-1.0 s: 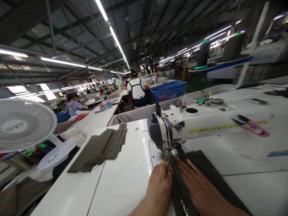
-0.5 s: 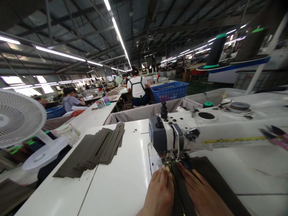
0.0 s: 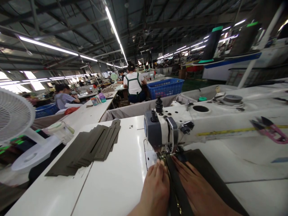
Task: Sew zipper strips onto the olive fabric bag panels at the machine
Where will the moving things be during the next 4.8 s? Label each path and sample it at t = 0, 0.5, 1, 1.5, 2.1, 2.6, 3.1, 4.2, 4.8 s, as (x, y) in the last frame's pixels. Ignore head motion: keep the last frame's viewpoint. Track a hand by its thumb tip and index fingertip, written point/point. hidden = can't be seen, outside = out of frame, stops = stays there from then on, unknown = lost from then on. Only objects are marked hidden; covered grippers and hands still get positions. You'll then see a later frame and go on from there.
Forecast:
olive fabric panel with zipper strip: (189, 185) (189, 190) (186, 181) (195, 185) (195, 183) (191, 168) (188, 158) (184, 164) (188, 160)
left hand: (164, 176)/(167, 167) (166, 173)/(168, 166) (163, 169)/(167, 166) (161, 178)/(168, 170) (170, 190)/(172, 184) (167, 173)/(169, 170) (162, 167)/(167, 166) (167, 180)/(172, 179) (166, 181)/(174, 177)
right hand: (178, 184)/(164, 166) (178, 182)/(165, 165) (173, 176)/(162, 161) outside outside/(173, 215) (186, 204)/(170, 194) (174, 180)/(166, 182) (172, 158)/(170, 164) (166, 150)/(170, 150)

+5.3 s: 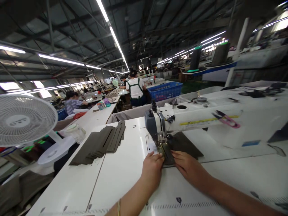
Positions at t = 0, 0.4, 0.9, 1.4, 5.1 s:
olive fabric panel with zipper strip: (179, 147) (178, 145) (177, 142) (175, 142) (183, 166)
left hand: (161, 162)/(166, 161) (161, 157)/(167, 157) (161, 152)/(163, 151) (161, 152)/(163, 152) (194, 197)/(201, 193)
right hand: (176, 163)/(168, 160) (172, 157)/(166, 158) (171, 150)/(166, 155) (170, 149)/(165, 152) unknown

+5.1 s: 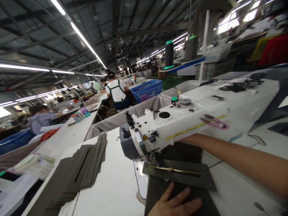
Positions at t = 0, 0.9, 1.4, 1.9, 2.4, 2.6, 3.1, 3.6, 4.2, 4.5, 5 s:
olive fabric panel with zipper strip: (179, 183) (191, 188) (186, 191) (185, 181) (185, 181) (187, 181) (186, 182) (184, 177) (181, 176) (181, 176) (179, 181)
left hand: outside (158, 189)/(163, 188) (150, 177)/(154, 174) (143, 170)/(148, 169) (148, 177)/(152, 176) (148, 176)/(152, 175) (151, 173)/(153, 174) (150, 169)/(151, 171) (148, 170)/(151, 171) (148, 170)/(151, 171) (146, 180)/(151, 175)

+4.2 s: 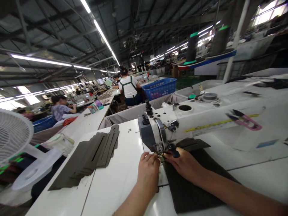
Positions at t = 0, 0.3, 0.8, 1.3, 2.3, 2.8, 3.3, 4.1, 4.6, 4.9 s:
olive fabric panel with zipper strip: (194, 171) (194, 171) (191, 175) (190, 202) (197, 191) (195, 190) (194, 196) (185, 176) (192, 186) (191, 185)
left hand: (159, 161)/(162, 162) (159, 160)/(162, 162) (157, 168)/(162, 165) (165, 188)/(170, 181) (169, 198)/(177, 200) (165, 187)/(170, 176) (164, 189)/(168, 170) (161, 184)/(165, 166) (160, 186)/(170, 172) (163, 184)/(170, 170)
right hand: (168, 157)/(165, 162) (169, 157)/(165, 161) (191, 161)/(183, 153) (194, 186)/(194, 197) unknown

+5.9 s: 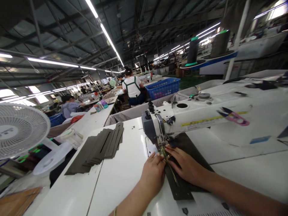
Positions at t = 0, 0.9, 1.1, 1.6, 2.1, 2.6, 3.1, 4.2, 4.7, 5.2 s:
olive fabric panel with zipper strip: (182, 163) (179, 158) (179, 156) (178, 155) (183, 153) (181, 150) (178, 150) (179, 145) (178, 146) (176, 147)
left hand: (164, 168)/(169, 163) (161, 158)/(166, 157) (161, 157)/(166, 158) (159, 162)/(164, 159) (162, 170)/(170, 166) (160, 161)/(168, 157) (160, 167)/(166, 161) (162, 156)/(164, 156) (160, 157)/(164, 157) (160, 155)/(164, 155)
right hand: (171, 160)/(165, 151) (167, 149)/(163, 150) (166, 149)/(164, 149) (170, 155)/(166, 151) (179, 172)/(165, 166) (173, 162)/(162, 158) (174, 164)/(165, 160) (171, 155)/(161, 153) (171, 155)/(162, 153) (168, 151)/(165, 154)

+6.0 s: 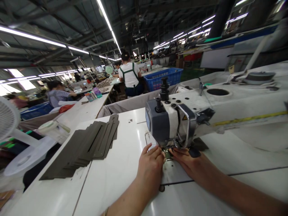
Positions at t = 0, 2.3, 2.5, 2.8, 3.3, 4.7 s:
olive fabric panel with zipper strip: (184, 149) (204, 169) (212, 178) (211, 171) (209, 172) (208, 168)
left hand: (163, 157)/(169, 159) (199, 194)/(201, 192) (162, 167)/(167, 161) (164, 162)/(170, 159) (166, 160)/(171, 159) (162, 157)/(168, 158)

